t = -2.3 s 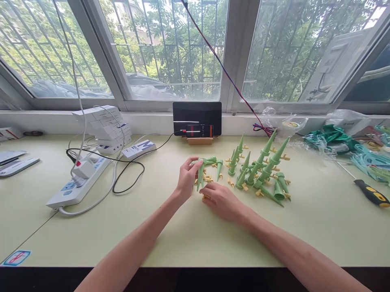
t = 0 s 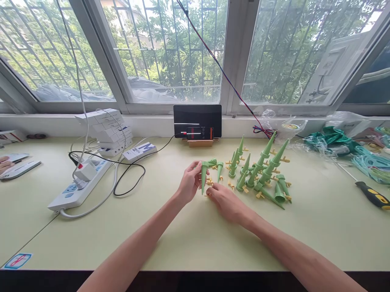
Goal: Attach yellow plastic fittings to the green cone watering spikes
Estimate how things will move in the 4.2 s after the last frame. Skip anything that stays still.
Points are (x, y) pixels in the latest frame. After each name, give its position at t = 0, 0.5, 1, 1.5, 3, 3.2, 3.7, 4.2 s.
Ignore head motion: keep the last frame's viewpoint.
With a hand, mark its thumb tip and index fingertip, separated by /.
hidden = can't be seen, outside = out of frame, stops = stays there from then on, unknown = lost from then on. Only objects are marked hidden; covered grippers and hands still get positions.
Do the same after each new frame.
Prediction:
green cone watering spike: (204, 177) (203, 179) (205, 181) (206, 182) (205, 185) (207, 186) stops
yellow plastic fitting: (209, 188) (212, 179) (213, 177) (214, 179) stops
left hand: (204, 163)/(205, 166) (207, 164)/(205, 170) (211, 167)/(207, 176) (212, 168)/(208, 176) (215, 170)/(212, 176) stops
right hand: (212, 195)/(210, 201) (218, 183)/(213, 183) (218, 181)/(212, 179) (215, 182)/(215, 176) (216, 180)/(213, 179) (218, 178)/(214, 180) (218, 178)/(216, 183) (219, 178)/(222, 189)

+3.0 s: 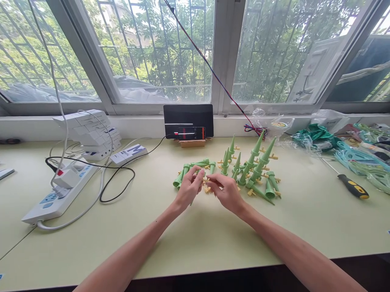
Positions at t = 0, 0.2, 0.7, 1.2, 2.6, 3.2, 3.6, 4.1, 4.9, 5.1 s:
right hand: (208, 181)/(205, 180) (209, 179)/(206, 181) (209, 179)/(207, 184) (211, 178)/(214, 190) (209, 182)/(211, 186) (210, 180)/(214, 190) (209, 179)/(210, 187) (210, 180)/(210, 184) (211, 178)/(213, 189) (207, 181)/(207, 181)

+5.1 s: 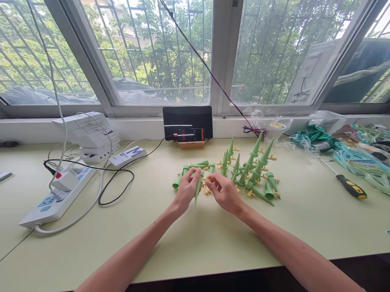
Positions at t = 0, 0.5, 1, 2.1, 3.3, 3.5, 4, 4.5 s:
right hand: (207, 182)/(206, 183) (205, 184)/(209, 182) (210, 180)/(216, 189) (210, 180)/(210, 184) (208, 180)/(208, 187) (209, 180)/(211, 191) (209, 177)/(213, 192) (204, 184)/(207, 183)

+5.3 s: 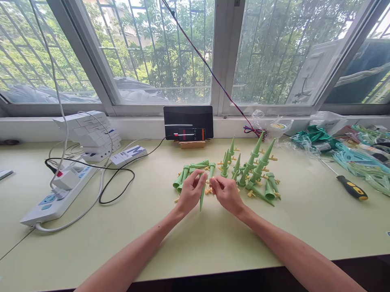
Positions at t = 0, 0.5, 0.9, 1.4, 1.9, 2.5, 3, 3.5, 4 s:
right hand: (211, 179)/(215, 192) (211, 177)/(215, 193) (208, 181)/(206, 178) (210, 181)/(207, 183) (208, 179)/(211, 192) (208, 178)/(210, 189) (206, 183)/(208, 187) (210, 180)/(214, 192) (210, 176)/(216, 193)

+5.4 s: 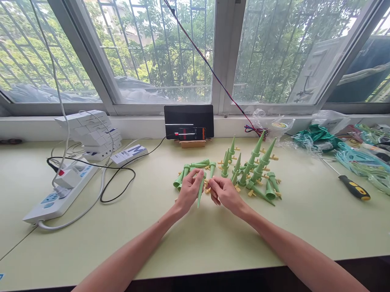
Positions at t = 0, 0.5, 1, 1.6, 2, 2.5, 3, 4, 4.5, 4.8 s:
left hand: (204, 172)/(204, 178) (206, 174)/(206, 178) (206, 173)/(205, 179) (205, 172)/(205, 180) (205, 174)/(206, 179) (205, 172)/(205, 180) (207, 172)/(206, 190) (209, 174)/(207, 187) (209, 173)/(206, 183) (206, 171)/(205, 178)
right hand: (208, 179)/(210, 190) (208, 178)/(211, 190) (208, 178)/(211, 192) (208, 183)/(212, 194) (207, 180)/(213, 192) (207, 179)/(212, 192) (209, 179)/(214, 196) (211, 178)/(218, 196) (208, 179)/(213, 196) (211, 177)/(214, 192)

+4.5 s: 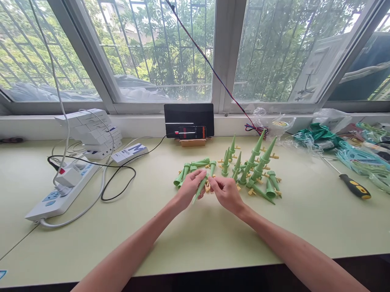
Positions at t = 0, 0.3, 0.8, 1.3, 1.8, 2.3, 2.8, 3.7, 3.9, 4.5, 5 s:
green cone watering spike: (200, 187) (200, 186) (197, 193) (194, 196) stops
yellow plastic fitting: hidden hidden (206, 190) (206, 190) (206, 190) (205, 192) (207, 192) (208, 180) stops
left hand: (209, 171)/(206, 181) (206, 170)/(205, 177) (205, 177)/(199, 185) (203, 177)/(199, 180) (203, 174)/(201, 179) (207, 178)/(205, 184) (207, 179)/(206, 186) (207, 177)/(205, 185) (207, 176)/(204, 185) (204, 172)/(200, 183) (199, 176)/(199, 176)
right hand: (208, 177)/(213, 194) (211, 175)/(214, 191) (213, 173)/(215, 187) (211, 177)/(216, 189) (208, 184)/(209, 188) (210, 190)/(209, 193) (210, 193)/(210, 196) (209, 180)/(209, 183) stops

